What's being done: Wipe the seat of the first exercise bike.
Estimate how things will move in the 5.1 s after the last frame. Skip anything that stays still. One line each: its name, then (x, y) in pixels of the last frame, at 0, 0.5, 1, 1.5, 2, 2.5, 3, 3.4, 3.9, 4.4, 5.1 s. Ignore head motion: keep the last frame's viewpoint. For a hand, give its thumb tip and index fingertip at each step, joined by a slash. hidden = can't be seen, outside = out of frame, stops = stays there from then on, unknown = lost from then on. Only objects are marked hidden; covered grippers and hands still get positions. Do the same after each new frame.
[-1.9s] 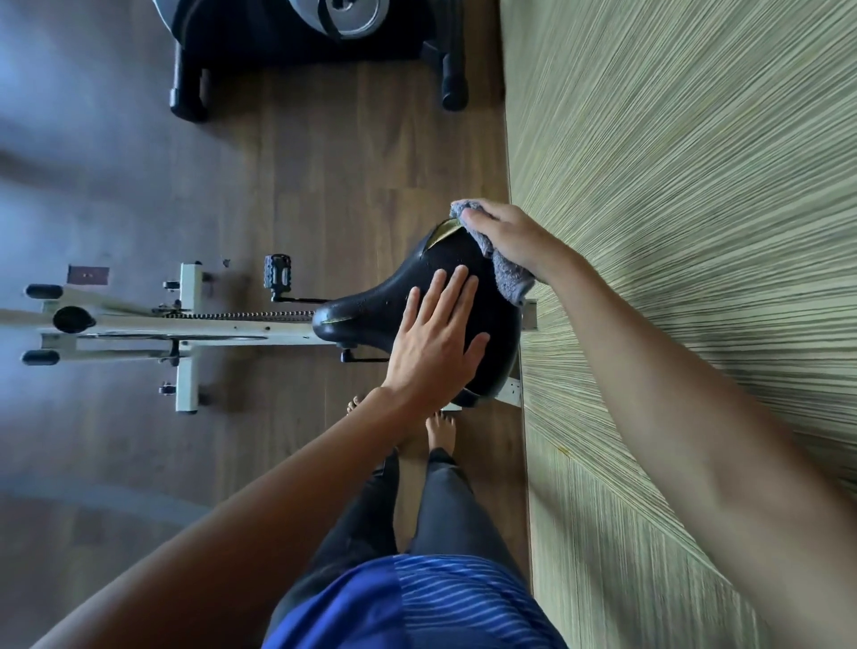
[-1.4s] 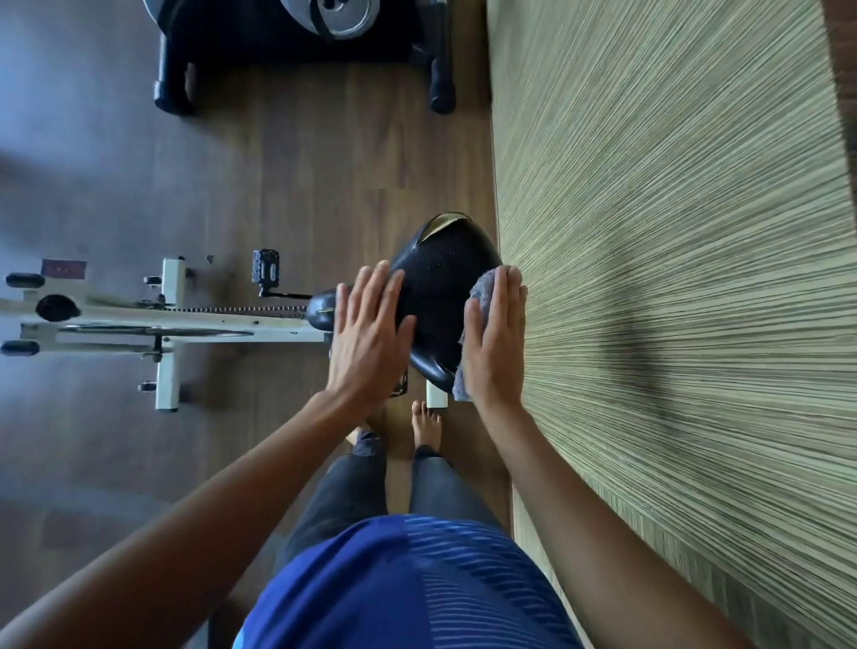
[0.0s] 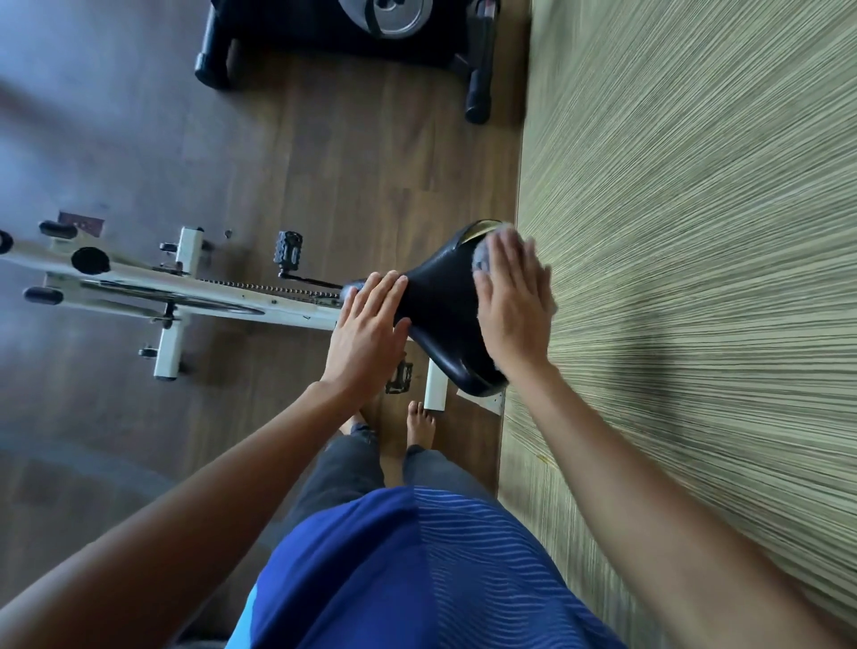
small gray cleaning cloth: (498, 274) (506, 327) (505, 321) (499, 314) (479, 299) (467, 286) (405, 308) (374, 314) (396, 300) (404, 299) (406, 283)
left hand: (404, 315)/(397, 276) (402, 317)/(397, 278) (403, 318)/(398, 278) (402, 316)/(397, 275) (399, 316)/(397, 273) (501, 311)/(474, 265) (425, 324)/(410, 272) (381, 304)/(371, 259) (407, 277)/(395, 274) (419, 285)/(407, 274) (437, 279)/(421, 255)
right hand: (490, 269)/(505, 235) (504, 309)/(530, 283) (508, 293)/(532, 273) (462, 320)/(477, 281) (433, 297)/(449, 261) (517, 293)/(519, 268) (502, 302)/(521, 267) (502, 307)/(528, 275) (498, 308)/(530, 286) stops

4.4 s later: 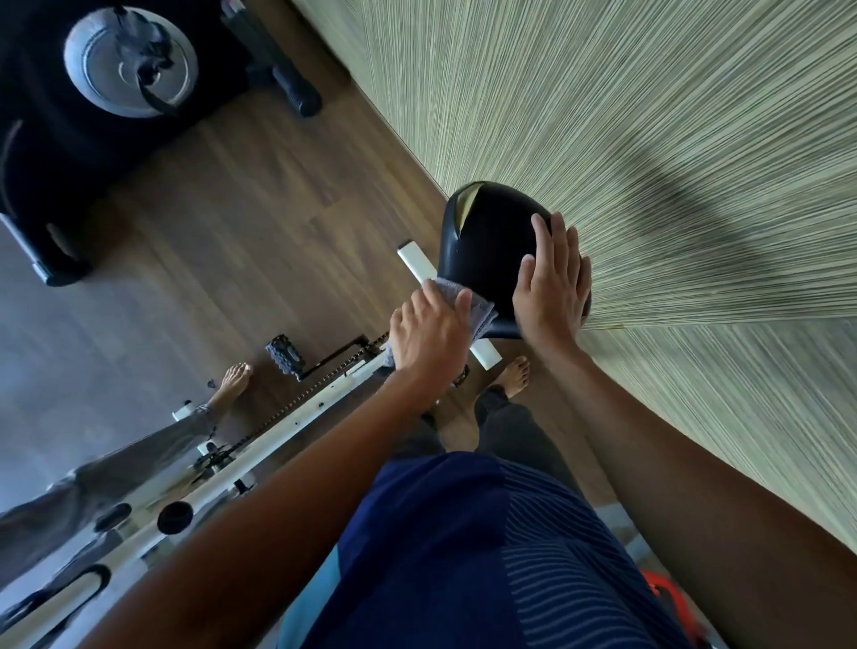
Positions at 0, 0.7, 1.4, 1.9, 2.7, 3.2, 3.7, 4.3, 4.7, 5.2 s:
small gray cleaning cloth: (453, 314) (445, 302) (443, 312) (442, 307) (480, 213) (465, 275) (449, 309) (511, 265) (521, 244) (531, 273)
left hand: (460, 294)/(431, 293) (471, 277)/(431, 268) (471, 284)/(427, 270) (471, 271)/(429, 262) (478, 151)/(478, 183) (470, 257)/(441, 243) (494, 304)/(457, 259) (476, 292)/(455, 249) (457, 312)/(434, 275) (460, 311)/(439, 270)
right hand: (532, 258)/(542, 217) (533, 259)/(544, 218) (533, 259)/(545, 218) (532, 258)/(543, 217) (534, 257)/(544, 215) (533, 258)/(541, 216) (541, 256)/(540, 220) (507, 263)/(504, 236) (487, 240)/(507, 194) (482, 294)/(508, 233)

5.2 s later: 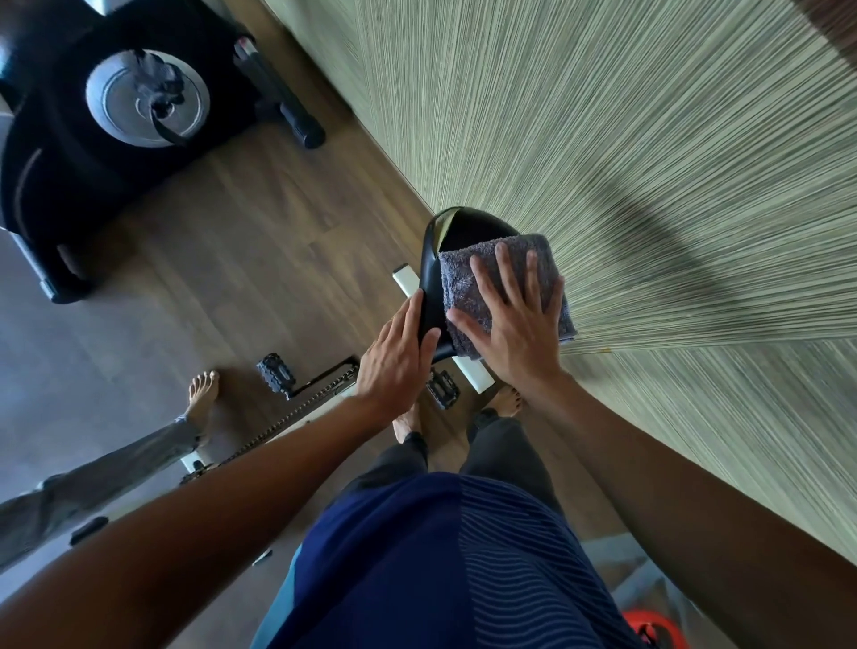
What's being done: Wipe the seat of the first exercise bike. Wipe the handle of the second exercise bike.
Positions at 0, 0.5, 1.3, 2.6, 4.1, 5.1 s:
small gray cleaning cloth: (503, 292) (502, 291) (504, 295) outside outside outside
left hand: (435, 328)/(416, 288) (435, 327)/(416, 289) (430, 325)/(412, 296) outside outside outside
right hand: (456, 312)/(482, 255) (472, 305)/(485, 266) (504, 307)/(491, 274) outside outside outside

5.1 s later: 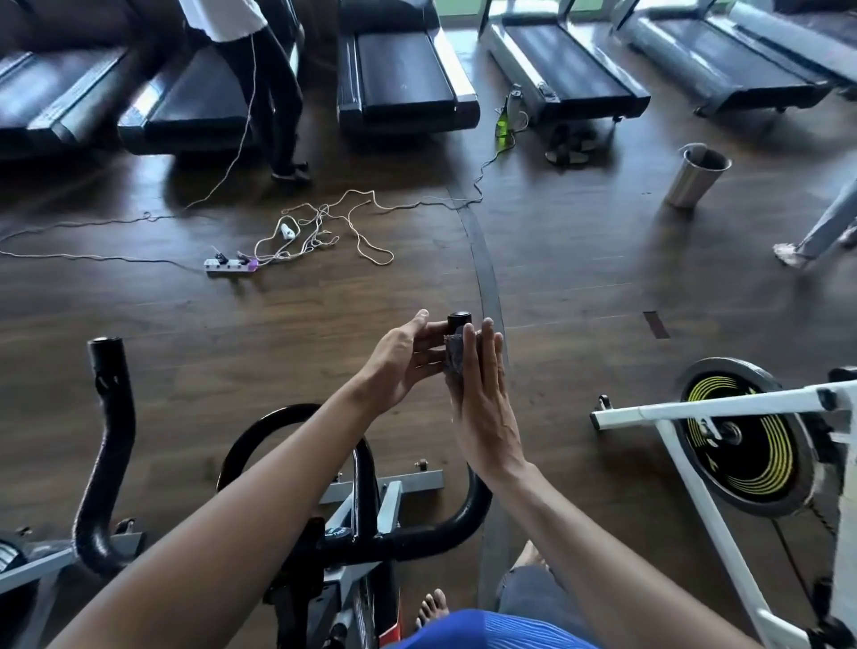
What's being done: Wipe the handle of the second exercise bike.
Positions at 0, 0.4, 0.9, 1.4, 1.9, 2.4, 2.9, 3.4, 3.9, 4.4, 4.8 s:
small gray cleaning cloth: (458, 359) (462, 363) (476, 437) (471, 450) (471, 488) (448, 534) (411, 540) (421, 537) (455, 531) (450, 529) (372, 551)
left hand: (428, 315)/(458, 329) (428, 318)/(459, 330) (428, 362)/(435, 350) (357, 551)/(348, 505) (353, 555)/(346, 507) (344, 556)/(332, 506) (318, 584)/(302, 530) (340, 586)/(317, 531) (394, 569)/(378, 520) (387, 582)/(367, 541) (400, 642)/(377, 604)
right hand: (453, 378)/(473, 327) (465, 397)/(460, 337) (467, 450)/(463, 408) (466, 464)/(462, 423) (468, 497)/(465, 447) (458, 558)/(436, 505) (440, 553)/(404, 512) (456, 548)/(415, 513) (454, 554)/(442, 506) (447, 548)/(425, 518) (368, 580)/(353, 526)

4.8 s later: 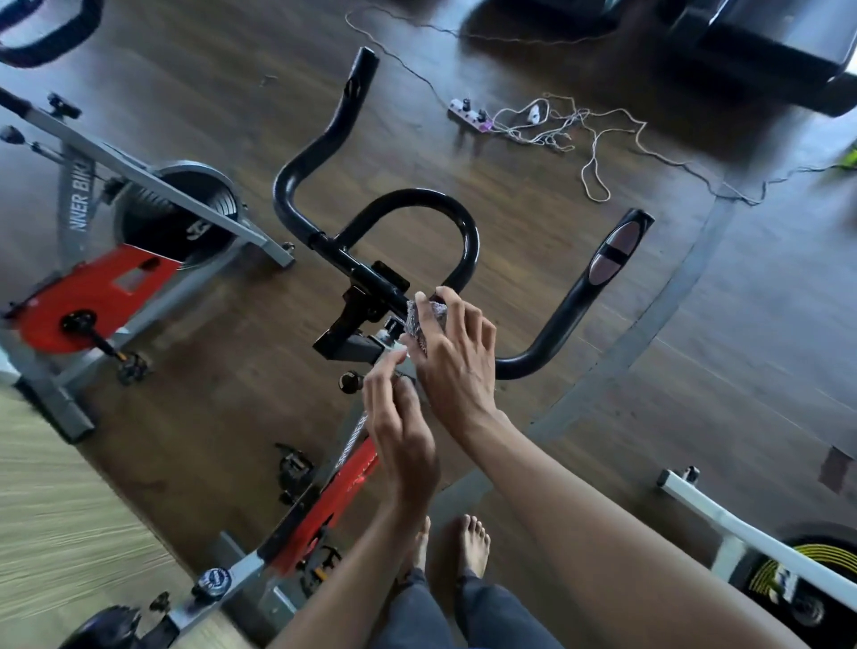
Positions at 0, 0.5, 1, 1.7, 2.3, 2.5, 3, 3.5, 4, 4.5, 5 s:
small gray cleaning cloth: (426, 324) (438, 327) (457, 336) (484, 355) (491, 358) (491, 354) (509, 357) (555, 329) (566, 311) (590, 298) (636, 220)
left hand: (403, 377)/(406, 347) (457, 350)/(444, 314) (471, 352)/(466, 324) (498, 375)/(485, 341) (452, 366)/(447, 333) (437, 350)/(451, 323) (467, 372)/(469, 341) (521, 375)/(508, 342) (554, 360)/(538, 328) (572, 352)/(545, 320) (569, 343)/(553, 309)
right hand: (411, 335)/(426, 301) (492, 317)/(484, 289) (528, 332)/(510, 326) (541, 338)/(522, 325) (467, 384)/(482, 348) (460, 368)/(473, 338) (488, 368)/(495, 355) (552, 348)/(545, 327) (559, 331)/(556, 308) (600, 315)/(583, 303) (627, 254)/(608, 228)

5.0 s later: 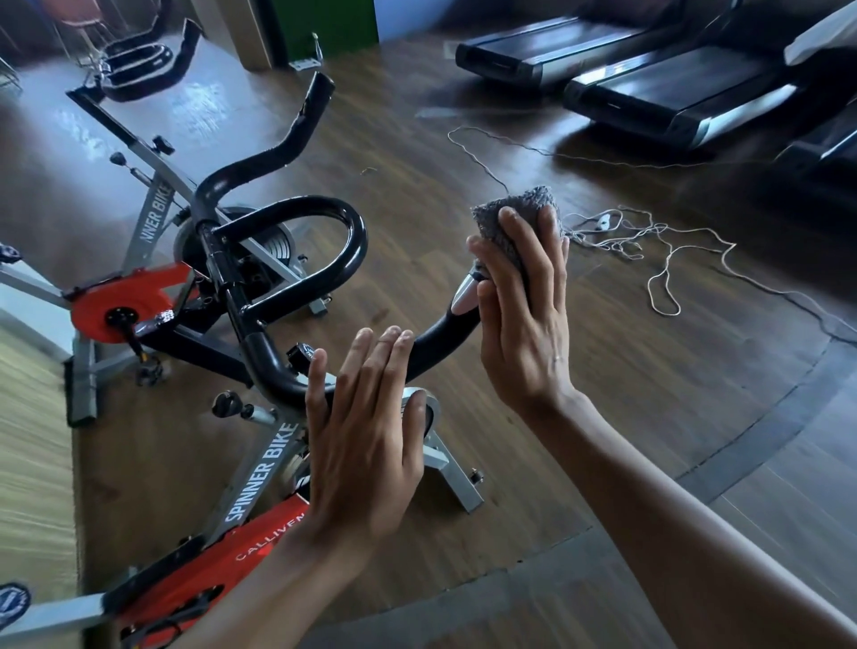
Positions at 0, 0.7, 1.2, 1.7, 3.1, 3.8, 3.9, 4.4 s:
small gray cleaning cloth: (514, 230) (441, 309) (413, 346) (410, 340) (765, 176) (437, 91) (413, 106) (465, 163)
left hand: (410, 391)/(398, 338) (363, 413)/(344, 355) (319, 445)/(317, 358) (316, 444)/(328, 364) (664, 117)/(666, 104) (372, 103)/(348, 98) (352, 119)/(324, 122) (513, 174)/(489, 191)
right hand: (498, 274)/(482, 240) (431, 339)/(441, 284) (380, 376)/(394, 326) (404, 384)/(402, 328) (779, 146)/(758, 126) (403, 81)/(377, 61) (375, 100)/(348, 74) (430, 163)/(425, 165)

